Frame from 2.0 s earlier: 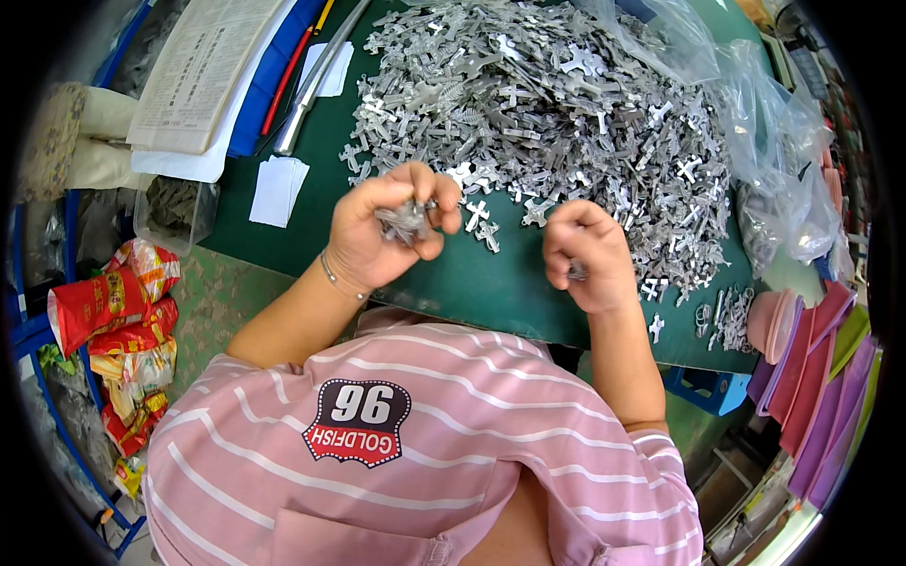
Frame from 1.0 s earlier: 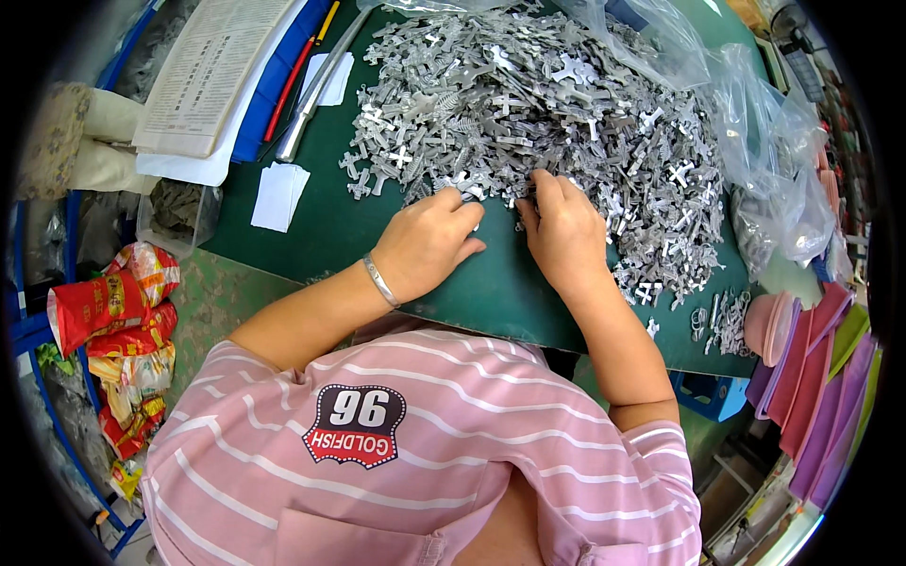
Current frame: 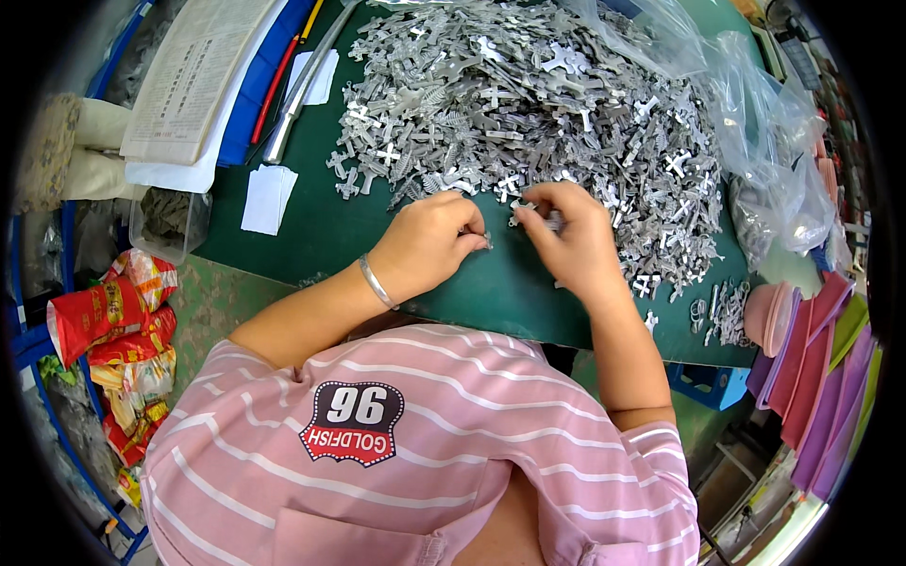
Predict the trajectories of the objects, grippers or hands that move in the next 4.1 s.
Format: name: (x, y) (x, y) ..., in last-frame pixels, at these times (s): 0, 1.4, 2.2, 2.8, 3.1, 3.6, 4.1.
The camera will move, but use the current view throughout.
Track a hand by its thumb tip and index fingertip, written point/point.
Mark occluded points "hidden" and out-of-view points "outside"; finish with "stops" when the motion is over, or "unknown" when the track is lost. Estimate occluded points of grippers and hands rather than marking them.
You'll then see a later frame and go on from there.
handful of metal pendants: (478, 238) (408, 230) hidden hidden hidden (496, 222) (488, 236)
handful of metal crosses: (549, 219) (586, 223) (605, 235) (590, 238) (583, 239) (603, 260) (561, 258)
left hand: (477, 240)/(477, 222) (428, 191)/(435, 207) (499, 208)/(500, 202) (502, 207)/(509, 195) (510, 204)/(514, 195) (515, 216)/(517, 220) (502, 191)/(511, 221)
right hand: (525, 213)/(534, 202) (560, 216)/(562, 215) (625, 208)/(606, 197) (538, 207)/(542, 201) (582, 202)/(577, 213) (611, 221)/(605, 223) (557, 234)/(549, 228)

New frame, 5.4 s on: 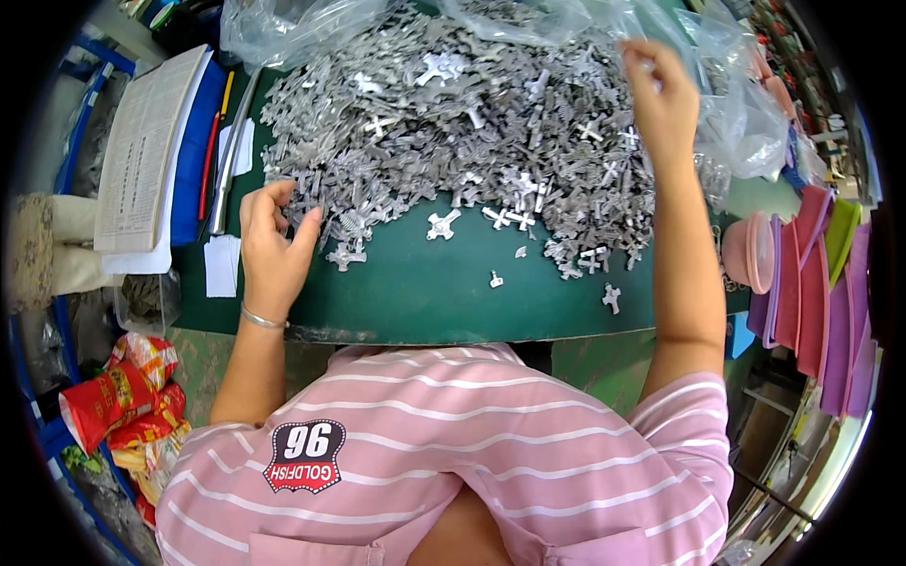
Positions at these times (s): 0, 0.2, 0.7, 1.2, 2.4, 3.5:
bunch of silver wing pendants: hidden hidden (403, 251) (426, 243) (439, 248) (448, 254)
left hand: (317, 217)/(296, 196) (333, 250)/(304, 215) (389, 280)/(390, 262) (397, 263)/(400, 236) (408, 247)/(410, 240) (427, 264)/(432, 259)
right hand: (624, 58)/(626, 42) (513, 208)/(511, 199) (460, 243)/(460, 233) (446, 250)/(445, 232) (487, 251)/(483, 234) (473, 248)/(469, 241)

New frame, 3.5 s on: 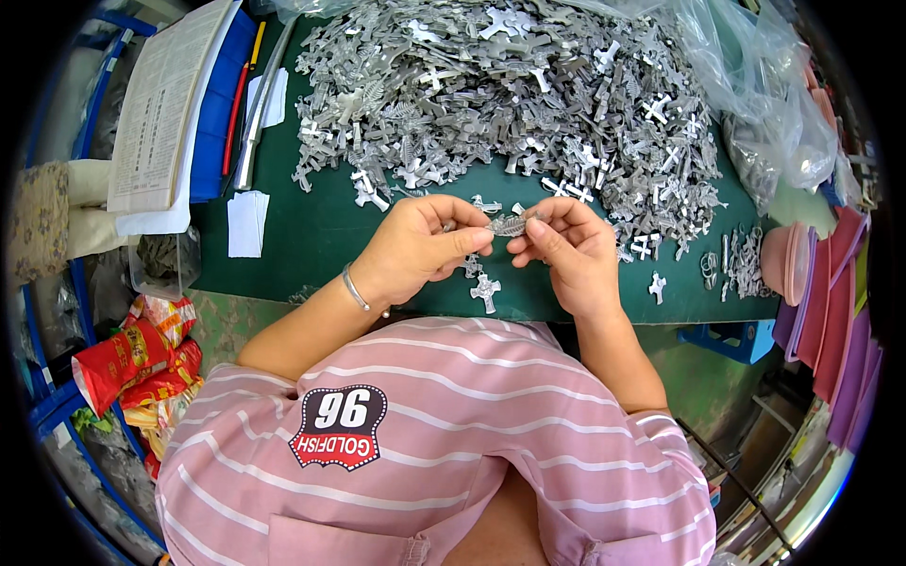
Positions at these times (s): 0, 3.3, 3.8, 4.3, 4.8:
bunch of silver wing pendants: (505, 225) (385, 255) (370, 239) (389, 244) (398, 249)
silver wing pendant: hidden (428, 197) (424, 198) (444, 195) (467, 227)
left hand: (483, 234)/(487, 228) (372, 252)/(370, 244) (356, 203)/(374, 179) (386, 208)/(393, 183) (440, 246)/(442, 231)
right hand: (533, 222)/(528, 214) (631, 261)/(644, 283) (438, 203)/(450, 198) (476, 207)/(494, 189) (488, 222)/(499, 202)

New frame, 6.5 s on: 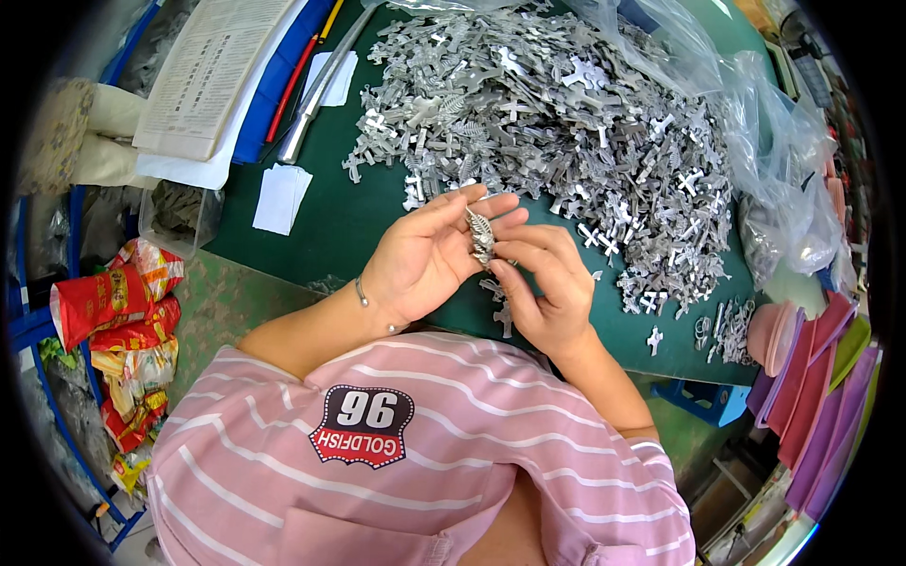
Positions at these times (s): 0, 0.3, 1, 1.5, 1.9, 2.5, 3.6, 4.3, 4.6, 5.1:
large silver cross pendant: (566, 259) (566, 259) (566, 259) (566, 259) (566, 259) (566, 259) (566, 259) (566, 259) (573, 254) (591, 278)
bunch of silver wing pendants: (480, 238) (472, 229) (431, 246) (427, 247) (437, 254) (431, 226) hidden hidden hidden hidden
left hand: (461, 200)/(489, 186) (451, 192)/(474, 169) (412, 192)/(449, 205) (433, 209)/(445, 207) (453, 211)/(457, 212) (434, 240)/(443, 194) (425, 208)/(453, 190) (512, 243)/(522, 234) (509, 243)/(520, 231) (529, 244)/(547, 261)
right hand: (496, 259)/(506, 246) (487, 270)/(506, 248) (485, 200)/(491, 183) (494, 199)/(498, 186) (518, 218)/(501, 207) (652, 45)/(633, 43) (697, 82)/(681, 69) (581, 270)/(584, 265) (561, 269)/(579, 260) (595, 279)/(588, 275)

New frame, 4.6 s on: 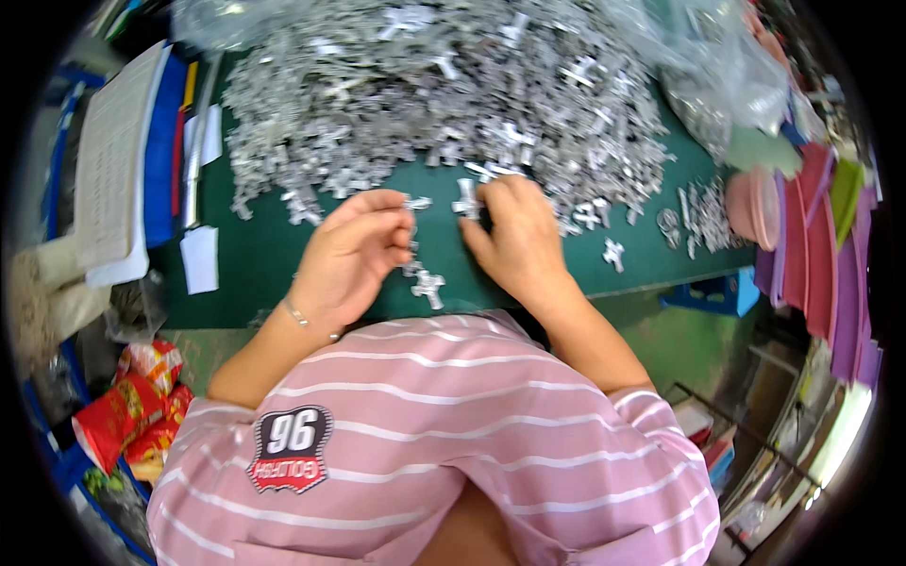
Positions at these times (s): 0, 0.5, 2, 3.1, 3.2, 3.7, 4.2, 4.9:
large silver cross pendant: (428, 287) (428, 287) (450, 240) (430, 234) (429, 235) (402, 225) hidden hidden
large silver cross pendant: (467, 200) (485, 216) (451, 247) (435, 239) (433, 239) (394, 231) hidden hidden
small silver cross pendant: (613, 255) (613, 255) (613, 254) (557, 260) (553, 259) hidden hidden hidden
left hand: (390, 215)/(401, 199) (413, 208)/(446, 217) (439, 202)/(488, 212) (422, 196)/(467, 203) (422, 198)/(464, 205) (385, 192)/(429, 191) (266, 83)/(285, 65) (358, 124)/(351, 76)
right hand: (473, 219)/(486, 203) (504, 216)/(497, 214) (606, 262)/(625, 247) (597, 254)/(597, 244) (562, 259)/(571, 250) outside (500, 66)/(487, 60) (444, 41)/(438, 31)

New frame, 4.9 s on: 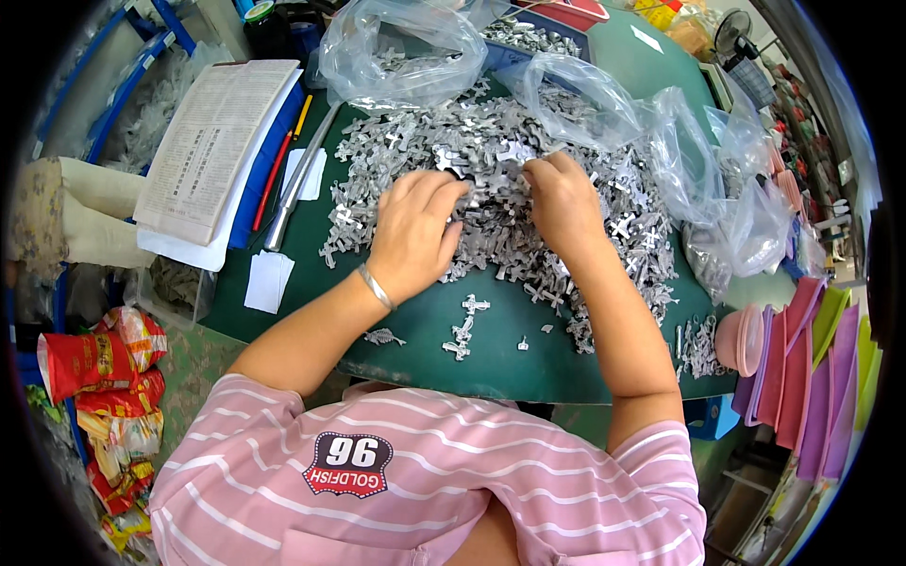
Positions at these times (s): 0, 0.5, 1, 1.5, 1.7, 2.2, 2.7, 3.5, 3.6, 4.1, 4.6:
large silver cross pendant: hidden (526, 196) (445, 273) (450, 281) (447, 285) (441, 291) (443, 286) (448, 281) (446, 284) (439, 295) (431, 306)
large silver cross pendant: hidden hidden hidden (529, 196) (458, 260) (451, 271) (452, 266) (458, 260) (458, 253) (446, 276) (433, 303)
large silver cross pendant: hidden hidden hidden hidden hidden hidden (512, 204) (484, 263) (422, 292) (432, 300) (428, 308)
left hand: (456, 228)/(467, 189) (445, 231)/(473, 217) (429, 231)/(475, 219) (435, 234)/(479, 226) (434, 236)/(476, 233) (436, 245)/(463, 240) (433, 239)/(471, 231) (417, 229)/(471, 222) (412, 225)/(472, 218) (403, 220)/(471, 213) (424, 242)/(469, 230)
right hand: (535, 180)/(532, 170) (541, 210)/(541, 199) (511, 160)/(519, 148) (552, 180)/(533, 179) (492, 248)/(487, 237) (508, 184)/(515, 179) (540, 189)/(523, 209) (474, 277)/(484, 259) (455, 291)/(458, 263) (453, 293)/(459, 271) (493, 240)/(482, 228)

